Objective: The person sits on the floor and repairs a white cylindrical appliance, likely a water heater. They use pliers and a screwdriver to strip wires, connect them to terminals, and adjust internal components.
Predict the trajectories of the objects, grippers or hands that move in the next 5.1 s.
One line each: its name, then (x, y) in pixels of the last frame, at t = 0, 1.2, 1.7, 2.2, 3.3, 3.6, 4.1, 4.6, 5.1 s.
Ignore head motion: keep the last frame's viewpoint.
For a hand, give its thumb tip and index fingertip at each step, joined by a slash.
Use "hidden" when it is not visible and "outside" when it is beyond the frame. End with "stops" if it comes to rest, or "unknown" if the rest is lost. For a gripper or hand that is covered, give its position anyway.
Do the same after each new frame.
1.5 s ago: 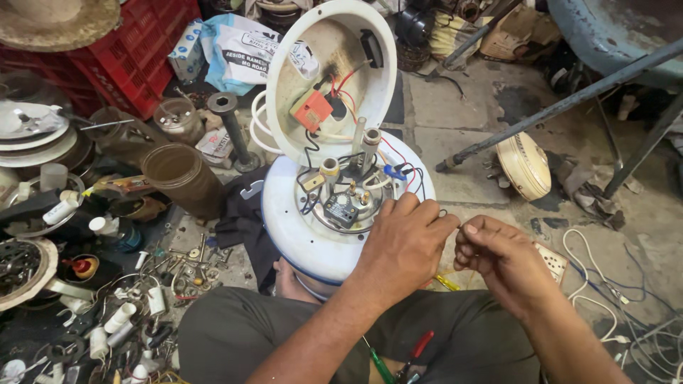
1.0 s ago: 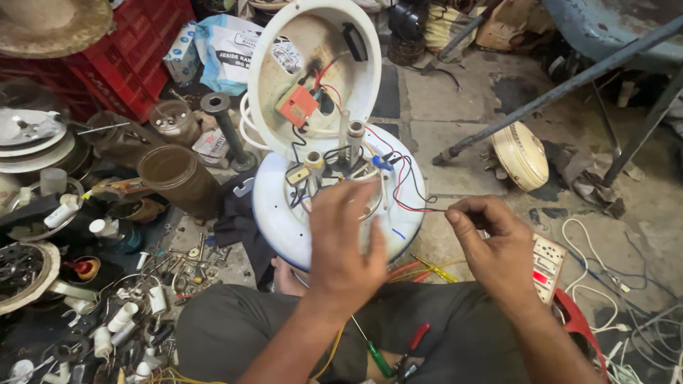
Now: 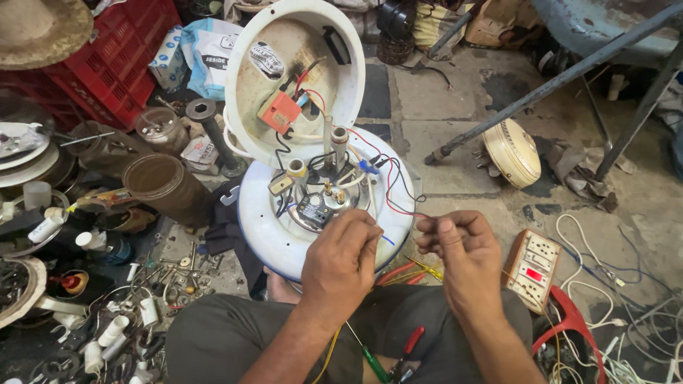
thin red wire: (387, 196) (384, 180) (390, 182) (385, 182) (386, 186) (388, 181) (386, 184) (386, 171) (387, 169)
left hand: (376, 237)/(372, 232) (396, 228)/(398, 208) (402, 228)/(411, 216) (407, 222)/(412, 216) (400, 227)/(407, 219) (402, 222)/(410, 212) (405, 226)/(396, 226) (372, 229)/(364, 223) (361, 223)/(355, 217)
right hand: (444, 223)/(442, 221) (412, 229)/(409, 220) (422, 221)/(427, 225) (432, 226)/(436, 218) (420, 229)/(423, 224) (434, 216)/(426, 229) (412, 225)/(404, 199) (377, 228)/(365, 213) (371, 236)/(352, 203)

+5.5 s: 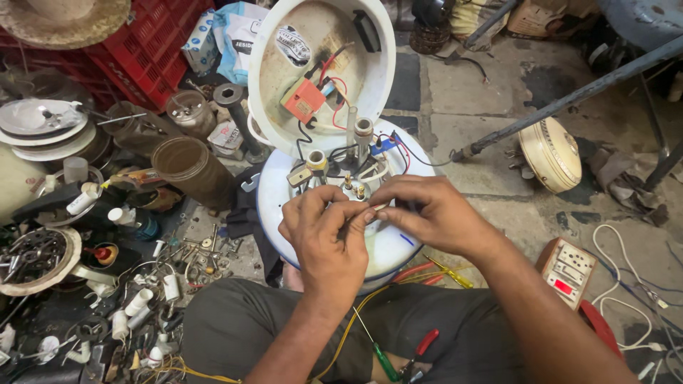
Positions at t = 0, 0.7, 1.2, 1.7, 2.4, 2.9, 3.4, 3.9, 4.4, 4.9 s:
thin red wire: (407, 165) (414, 162) (415, 165) (391, 200) (391, 186) stops
yellow tester screwdriver: (452, 275) (452, 275) (452, 275) (452, 275) (446, 268) (450, 271) (452, 272) (553, 234) (377, 141) (370, 145)
left hand: (371, 214)/(364, 209) (368, 213)/(365, 202) (376, 208)/(364, 215) (373, 231)/(365, 231) (351, 218)/(297, 182) (352, 217)/(311, 193) (353, 220)/(319, 196) (345, 211)/(311, 191) (351, 221)/(315, 196) (350, 221)/(313, 195)
right hand: (383, 216)/(374, 201) (392, 204)/(385, 195) (389, 204)/(384, 196) (399, 180)/(394, 169) (460, 284)/(466, 272) (460, 284)/(462, 276) (464, 286)/(466, 274) (551, 233)/(545, 226) (380, 145)/(374, 82) (374, 151)/(360, 97)

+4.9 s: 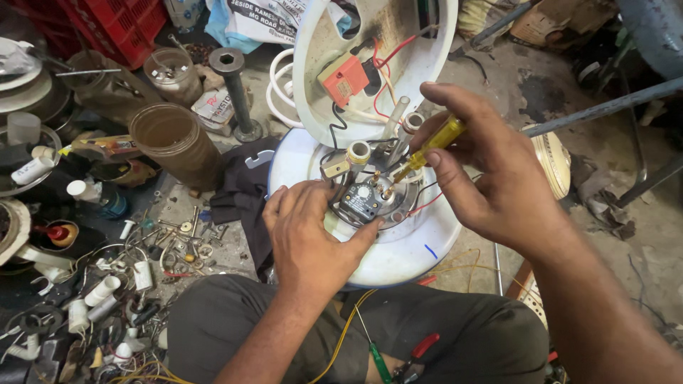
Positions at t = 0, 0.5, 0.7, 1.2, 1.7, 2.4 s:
thin red wire: (433, 199) (433, 199) (433, 199) (433, 199) (433, 199) (464, 178)
yellow tester screwdriver: (429, 148) (431, 159) (421, 163) (427, 150) (429, 154) hidden
left hand: (375, 227)/(335, 193) (376, 227)/(336, 193) (379, 226)/(340, 194) (378, 226)/(339, 193) (378, 224)/(342, 192) (389, 229)/(340, 187)
right hand: (431, 156)/(430, 89) (436, 168)/(421, 136) (425, 160)/(420, 137) (420, 160)/(420, 133) (413, 168)/(406, 127) (420, 223)/(410, 204)

